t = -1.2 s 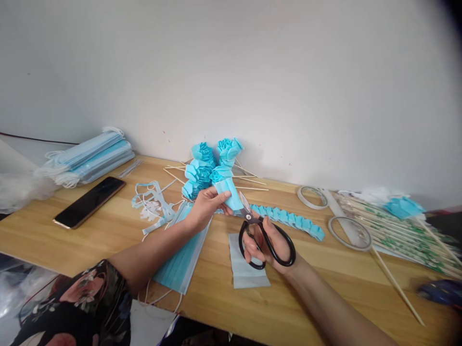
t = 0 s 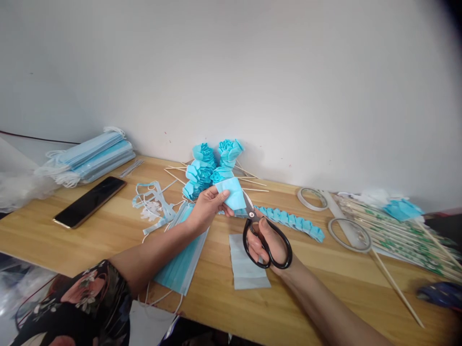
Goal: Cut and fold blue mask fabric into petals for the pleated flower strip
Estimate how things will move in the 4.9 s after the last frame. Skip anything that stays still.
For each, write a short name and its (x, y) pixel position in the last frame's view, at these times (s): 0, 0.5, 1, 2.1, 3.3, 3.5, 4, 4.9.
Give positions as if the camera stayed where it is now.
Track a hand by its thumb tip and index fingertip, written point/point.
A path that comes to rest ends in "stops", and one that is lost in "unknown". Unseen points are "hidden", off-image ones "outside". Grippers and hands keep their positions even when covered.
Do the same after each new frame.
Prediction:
small blue mask fabric piece: (232, 193) (232, 195) (234, 198) (234, 200) (228, 198) stops
left hand: (233, 192)/(232, 197) (232, 193)/(231, 199) (234, 194)/(232, 200) (237, 198)/(235, 204) (229, 190)/(229, 201) (224, 186)/(227, 199) stops
right hand: (262, 217)/(239, 212) (272, 215)/(245, 232) (272, 212)/(251, 234) (261, 214)/(240, 219) (266, 217)/(240, 223) (266, 217)/(238, 222) (267, 223)/(232, 211) (267, 222)/(236, 207)

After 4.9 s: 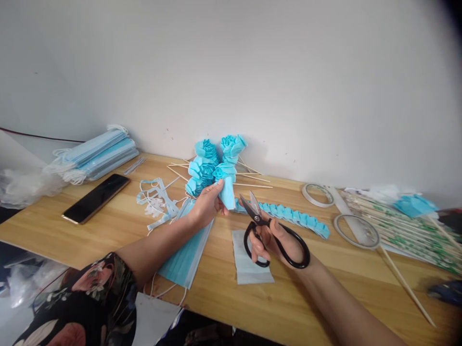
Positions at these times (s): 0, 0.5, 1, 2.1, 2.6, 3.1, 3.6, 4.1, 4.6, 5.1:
black-handled scissors: (269, 234) (266, 231) (277, 212) (274, 214) (274, 215) (272, 215) stops
small blue mask fabric piece: (227, 194) (230, 193) (239, 196) (241, 201) (237, 202) (239, 201) (241, 203) (241, 204) (242, 206) (244, 209)
left hand: (225, 180)/(229, 194) (227, 181)/(231, 196) (240, 199)/(242, 202) (242, 201)/(242, 210) (238, 194)/(238, 207) (240, 198)/(241, 205) (248, 206)/(241, 208) (247, 206)/(246, 214) (253, 218)/(252, 211) (250, 213)/(250, 209)
right hand: (270, 218)/(239, 203) (266, 215)/(239, 204) (257, 211)/(260, 187) (255, 215)/(254, 193) (256, 214)/(255, 193) (255, 213)/(252, 196) (253, 217)/(251, 199) (251, 218)/(249, 198) (251, 216)/(252, 198) (255, 216)/(252, 198)

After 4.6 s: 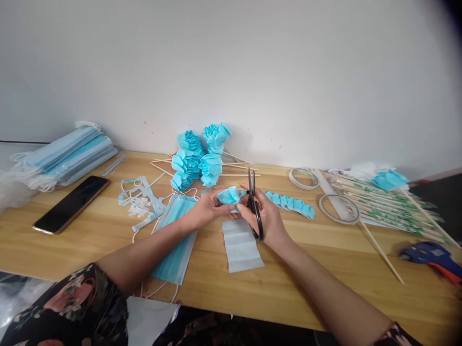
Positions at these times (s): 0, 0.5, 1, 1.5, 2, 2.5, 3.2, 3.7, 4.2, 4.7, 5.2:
black-handled scissors: (254, 204) (257, 203) (266, 196) (255, 214) (253, 214) (249, 215) (256, 211) stops
small blue mask fabric piece: (229, 196) (232, 199) (223, 187) (212, 177) (211, 177) (214, 179) (217, 179) (219, 181) (220, 182) (226, 188) (229, 190)
left hand: (240, 207)/(239, 200) (237, 203)/(238, 199) (226, 191)/(225, 190) (216, 179)/(215, 179) (216, 179)/(216, 179) (223, 182)/(222, 186) (225, 184)/(219, 181) (227, 187)/(221, 185) (229, 188)/(223, 186) (234, 196)/(229, 192) (226, 185)/(225, 195)
right hand: (239, 206)/(239, 187) (242, 204)/(239, 187) (256, 191)/(246, 186) (244, 205)/(232, 210) (241, 207)/(231, 211) (237, 210)/(228, 214) (245, 200)/(234, 205) (244, 202)/(232, 206) (243, 201)/(233, 208) (244, 200)/(234, 207) (250, 195)/(242, 205)

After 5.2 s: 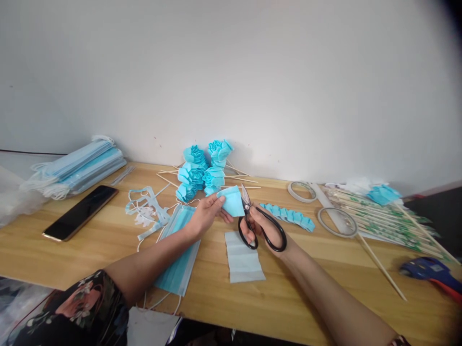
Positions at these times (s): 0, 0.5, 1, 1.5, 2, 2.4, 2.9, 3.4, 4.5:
black-handled scissors: (256, 221) (258, 224) (258, 222) (268, 214) (283, 251) (348, 284) (352, 285) stops
small blue mask fabric piece: (232, 201) (233, 202) (233, 201) (230, 202) (239, 237) (238, 246) (246, 253) (254, 241) (245, 242)
left hand: (229, 196)/(228, 206) (228, 197)/(231, 205) (227, 196)/(228, 206) (229, 197)/(226, 208) (241, 229)/(231, 236) (240, 239)/(241, 235) (255, 244)/(252, 239) (235, 290)/(241, 279) (237, 318)/(243, 292)
right hand: (251, 207)/(244, 216) (255, 209)/(239, 201) (254, 209)/(239, 199) (281, 201)/(248, 189) (281, 255)/(271, 233) (349, 290)/(337, 266) (261, 253)/(259, 221) (267, 240)/(261, 225) (259, 241)/(254, 242)

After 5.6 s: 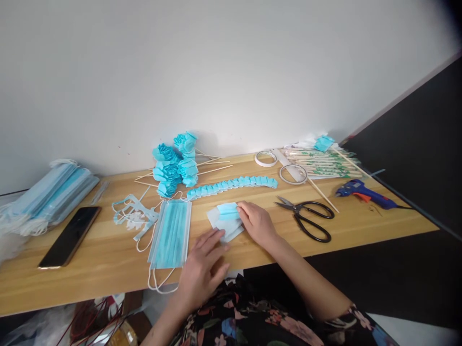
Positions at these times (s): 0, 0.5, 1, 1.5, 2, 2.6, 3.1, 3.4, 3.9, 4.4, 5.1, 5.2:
small blue mask fabric piece: (228, 210) (233, 206) (222, 227) (226, 227) (238, 202) (231, 213) (220, 216) (214, 186) (212, 189) (220, 185) (209, 188) (211, 190)
left hand: (223, 261)/(229, 248) (224, 254)/(230, 245) (218, 247)/(223, 228) (216, 243)/(219, 234) (223, 250)/(231, 241) (180, 243)/(185, 237) (220, 227)/(219, 202) (214, 189)/(214, 198) (211, 190)/(211, 201) (201, 182)/(208, 198) (205, 187)/(214, 189) (207, 187)/(215, 190)
right hand: (239, 208)/(234, 210) (246, 207)/(239, 210) (231, 233)/(220, 232) (238, 220)/(230, 221) (253, 200)/(248, 203) (244, 210)/(238, 210) (233, 210)/(227, 210) (227, 175)/(222, 172) (215, 192)/(213, 187) (223, 184)/(227, 188) (225, 182)/(220, 181) (227, 181)/(221, 180)

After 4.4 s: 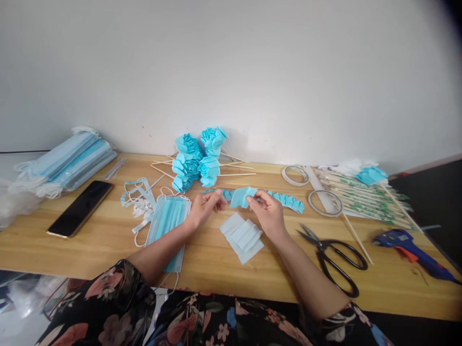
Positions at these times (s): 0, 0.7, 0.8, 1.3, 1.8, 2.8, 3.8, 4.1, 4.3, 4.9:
small blue mask fabric piece: (243, 197) (230, 198) (232, 200) (233, 208) (237, 211) (229, 202) (227, 201) (227, 203) stops
left hand: (224, 191)/(226, 209) (227, 197)/(235, 199) (229, 198)/(236, 201) (235, 210)/(234, 213) (240, 221)/(231, 227) (228, 197)/(224, 208) (231, 203)/(228, 207) (234, 206)/(228, 211) (235, 208)/(228, 214) (236, 211)/(229, 215)
right hand: (247, 197)/(250, 203) (251, 197)/(244, 193) (252, 196)/(246, 192) (240, 206)/(233, 197) (246, 201)/(240, 194) (246, 204)/(239, 194) (243, 207)/(236, 202) (240, 207)/(237, 208) (240, 207)/(238, 208) (240, 206)/(237, 194)

